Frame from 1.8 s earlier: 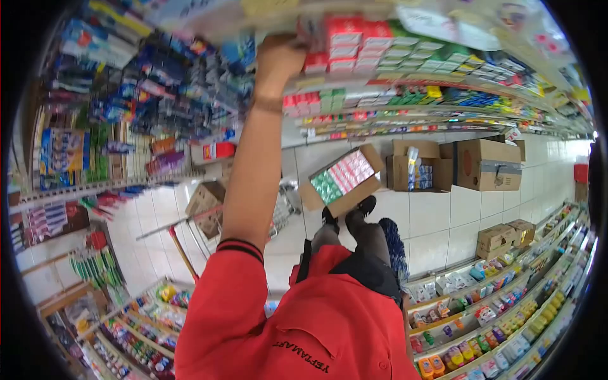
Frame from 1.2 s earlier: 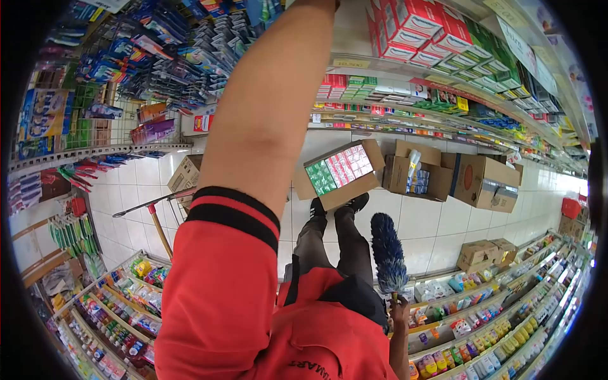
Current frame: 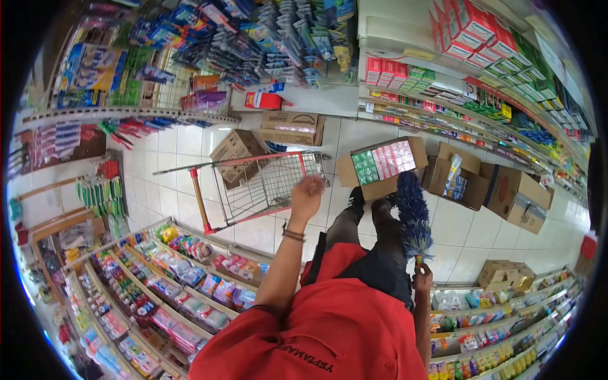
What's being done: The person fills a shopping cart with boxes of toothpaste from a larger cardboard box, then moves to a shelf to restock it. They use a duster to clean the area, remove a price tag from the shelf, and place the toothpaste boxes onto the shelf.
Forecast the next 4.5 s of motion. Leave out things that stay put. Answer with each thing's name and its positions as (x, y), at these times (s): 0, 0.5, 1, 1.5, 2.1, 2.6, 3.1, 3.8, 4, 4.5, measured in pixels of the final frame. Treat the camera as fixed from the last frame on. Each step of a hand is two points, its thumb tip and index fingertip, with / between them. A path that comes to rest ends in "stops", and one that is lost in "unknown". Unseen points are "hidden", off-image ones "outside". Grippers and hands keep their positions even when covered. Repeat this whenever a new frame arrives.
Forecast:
blue feather duster: (413, 218) (410, 213) (426, 214) (423, 211) (388, 198) (392, 185) (387, 183) (399, 203) (401, 204) (402, 199)
small shrink-wrapped Pepsodent toothpaste pack: hidden hidden hidden hidden (300, 131) (300, 131) (300, 127) (266, 122) (242, 156) (258, 213)
left hand: (323, 183)/(318, 178) (313, 206)/(303, 198) (316, 220)/(304, 212) (310, 129)/(307, 126) (309, 134)/(294, 131) (308, 133)/(293, 128) (307, 131)/(292, 128) (265, 137)/(250, 128) (227, 180)/(218, 176) (248, 229)/(246, 235)
right hand: (416, 265)/(416, 265) (419, 255)/(421, 253) (433, 255)/(435, 253) (432, 266)/(434, 262) (398, 236)/(404, 234) (398, 226)/(400, 224) (395, 225)/(400, 225) (413, 254)/(418, 252) (416, 254)/(418, 251) (420, 248)/(423, 245)

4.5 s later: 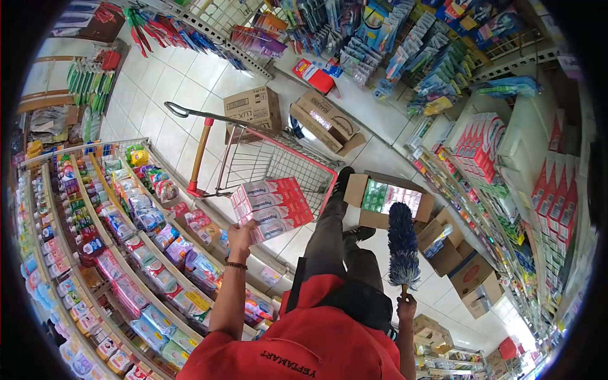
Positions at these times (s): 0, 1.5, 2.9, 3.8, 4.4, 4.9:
blue feather duster: (403, 250) (359, 317) (371, 290) (378, 287) (382, 283) (392, 282)
small shrink-wrapped Pepsodent toothpaste pack: (272, 208) (314, 197) hidden hidden hidden hidden
large shrink-wrapped Pepsodent toothpaste pack: (393, 197) (393, 197) (393, 199) (392, 216) (297, 202) (273, 181)
left hand: (255, 223)/(246, 225) (311, 206)/(297, 189) (390, 216)/(403, 197) (383, 242)/(407, 220) (290, 197)/(298, 201) (274, 190)/(244, 157)
right hand: (398, 299)/(401, 297) (341, 340)/(338, 344) (357, 315)/(356, 316) (354, 313)/(352, 313) (356, 310)/(355, 311) (367, 308)/(361, 309)

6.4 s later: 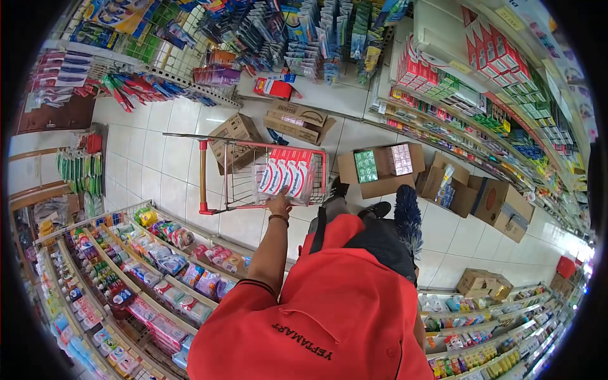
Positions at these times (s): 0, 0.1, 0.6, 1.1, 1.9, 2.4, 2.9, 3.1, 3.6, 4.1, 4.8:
blue feather duster: (409, 221) (407, 222) (407, 221) (406, 220) (404, 217) (402, 215) (402, 219) (405, 221) (404, 227) (387, 209) (390, 212)
large shrink-wrapped Pepsodent toothpaste pack: (287, 175) (287, 174) (289, 175) (300, 171) stops
left hand: (286, 185)/(274, 191) (288, 186)/(286, 195) (271, 180)/(266, 183) (282, 175)/(283, 177) (290, 169)/(291, 174) (290, 170)/(287, 176) (276, 184)/(272, 177) (274, 189)/(266, 185) (266, 182)/(270, 182) (265, 193)/(266, 187) (277, 181)/(255, 185)
right hand: (402, 263)/(404, 263) (403, 264)/(405, 262) (409, 264)/(410, 263) (416, 262)/(417, 261) (410, 259)/(412, 258) (406, 258)/(408, 257) (406, 260)/(409, 261) (405, 262)/(411, 262) (405, 268)/(410, 269) (404, 258)/(408, 254) (400, 256)/(406, 255)

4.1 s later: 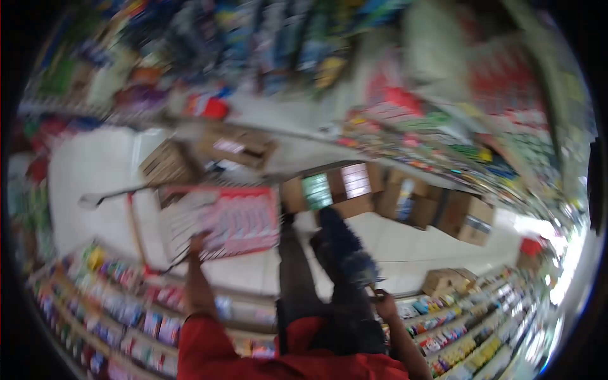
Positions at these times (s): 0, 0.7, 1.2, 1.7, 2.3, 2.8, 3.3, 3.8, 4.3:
blue feather duster: (346, 248) (351, 253) (339, 255) (344, 249) (348, 262) (343, 257) (345, 259) (345, 253) (348, 266)
small shrink-wrapped Pepsodent toothpaste pack: (199, 218) (200, 222) (204, 215) (201, 210) (203, 217) (207, 226) (207, 228) (213, 230) (213, 225)
left hand: (206, 239)/(207, 231) (217, 233)/(193, 239) (215, 227)/(189, 222) (215, 226)/(201, 213) (199, 220)/(197, 205) (198, 221)/(197, 217) (210, 240)/(205, 227) (221, 247)/(212, 240) (227, 241)/(221, 239)
right hand: (371, 299)/(375, 293) (368, 301)/(374, 297) (360, 302)/(365, 298) (360, 299)/(365, 295) (363, 307)/(367, 304) (361, 303)/(365, 299) (359, 301)/(364, 297) (357, 300)/(363, 297) (358, 308)/(363, 305)

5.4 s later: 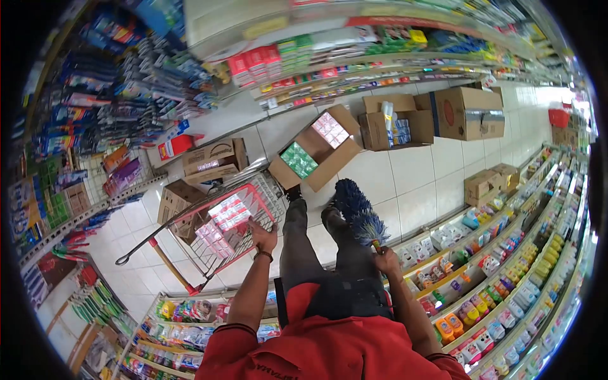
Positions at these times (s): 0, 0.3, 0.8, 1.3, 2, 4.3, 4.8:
blue feather duster: (360, 214) (391, 223) (411, 232) (414, 231) (455, 200) (458, 190) (452, 191)
red-rimmed wire shopping cart: (223, 228) (225, 224) (230, 236) (256, 241) (321, 205) (367, 216) (367, 216)
left hand: (271, 224)/(250, 215) (293, 227)/(269, 222) (299, 247)/(276, 241) (308, 230)/(299, 222) (369, 179)/(362, 174) (309, 153)/(305, 155) (400, 110)/(397, 94)
right hand: (375, 253)/(381, 251) (403, 264)/(406, 262) (418, 266)/(421, 265) (423, 266)/(424, 263) (469, 234)/(469, 234) (475, 206)/(475, 208) (467, 207)/(467, 210)

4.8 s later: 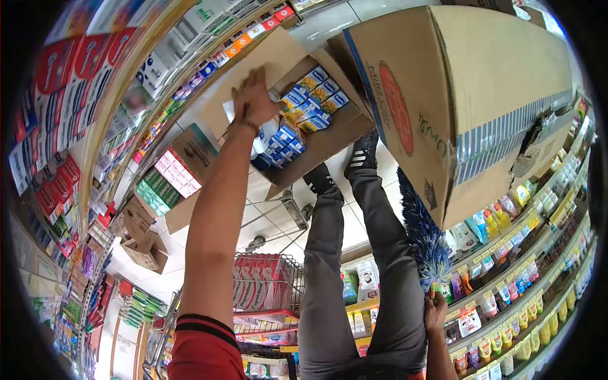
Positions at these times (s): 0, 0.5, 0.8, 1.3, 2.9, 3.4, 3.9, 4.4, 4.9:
blue feather duster: (425, 237) (432, 262) (436, 262) (434, 254) (559, 125) (551, 128) stops
red-rimmed wire shopping cart: (257, 294) (257, 294) (257, 294) (257, 294) (233, 284) (226, 283) (210, 287) (214, 279) (214, 279)
small shrink-wrapped Pepsodent toothpaste pack: (203, 259) (203, 259) (203, 259) (203, 259) (203, 259) (203, 259) (203, 259) (191, 311) (191, 310)
bundle of white bottles with yellow band: (239, 119) (243, 118) (226, 89) (234, 86) (234, 105) stops
left hand: (278, 101)/(261, 69) (268, 74)/(268, 76) (267, 61)/(260, 59) (269, 82)/(245, 78) (259, 297)/(240, 290) (200, 274)/(198, 268) (203, 282)/(189, 277) (194, 307)/(174, 303) (198, 315)/(187, 311)
right hand: (428, 298)/(429, 297) (426, 291)/(425, 291) (430, 287)/(429, 285) (431, 283)/(430, 282) (515, 181)/(510, 180) (499, 255)/(494, 265) (340, 317)/(347, 315) (218, 328)/(210, 318) (198, 316)/(195, 310)

